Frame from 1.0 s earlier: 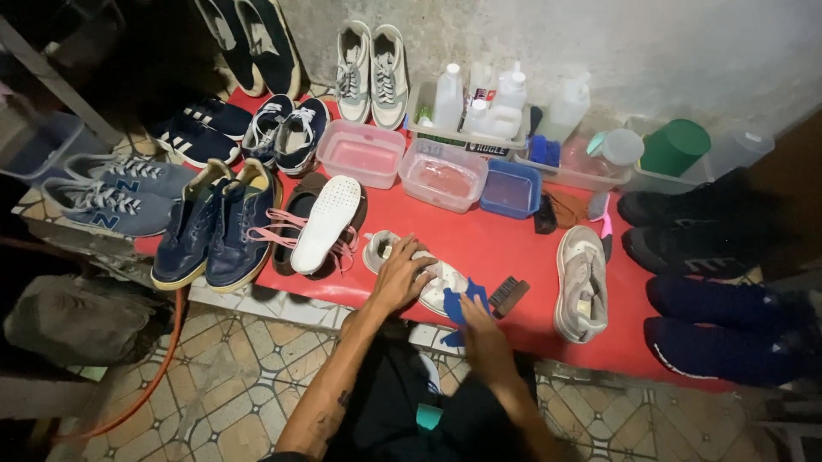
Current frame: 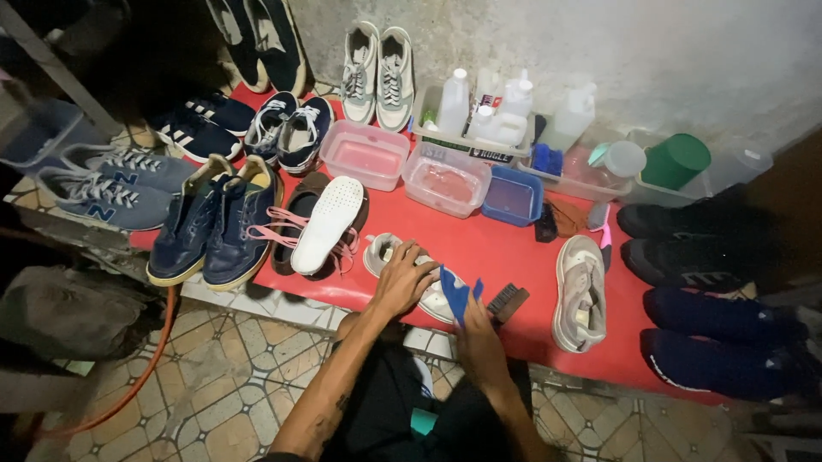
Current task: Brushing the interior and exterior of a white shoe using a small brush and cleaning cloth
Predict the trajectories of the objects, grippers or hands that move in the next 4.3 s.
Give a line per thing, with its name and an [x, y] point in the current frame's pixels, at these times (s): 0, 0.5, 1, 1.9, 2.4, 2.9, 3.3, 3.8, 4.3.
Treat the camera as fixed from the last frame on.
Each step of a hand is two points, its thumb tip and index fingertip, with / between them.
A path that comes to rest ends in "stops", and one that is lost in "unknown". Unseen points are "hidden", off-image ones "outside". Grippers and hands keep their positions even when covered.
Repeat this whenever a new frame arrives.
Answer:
right hand: [454, 322]/[464, 295] [444, 295]/[449, 282] [451, 327]/[455, 307] [447, 296]/[456, 283] [447, 287]/[453, 271] [446, 290]/[455, 274] [451, 308]/[459, 292] [450, 278]/[461, 267] [462, 269]/[473, 254]

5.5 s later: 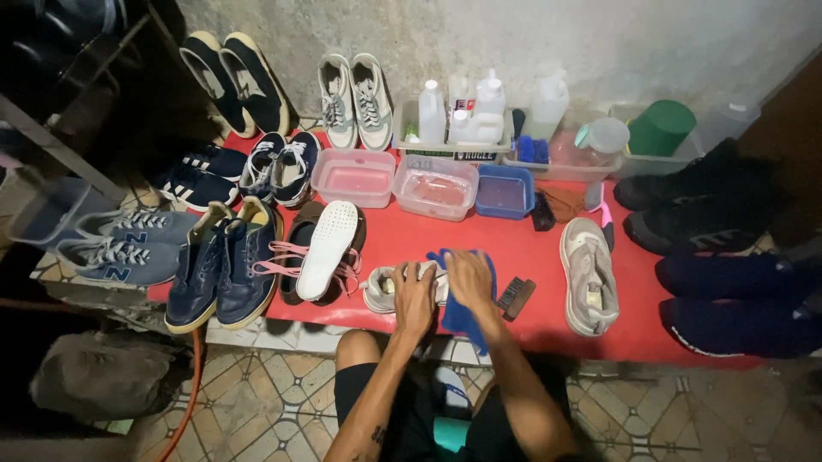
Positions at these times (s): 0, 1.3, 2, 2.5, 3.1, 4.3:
right hand: [444, 252]/[445, 253] [441, 309]/[460, 282] [442, 266]/[443, 260] [446, 310]/[466, 280] [445, 302]/[466, 275] [452, 303]/[466, 281]

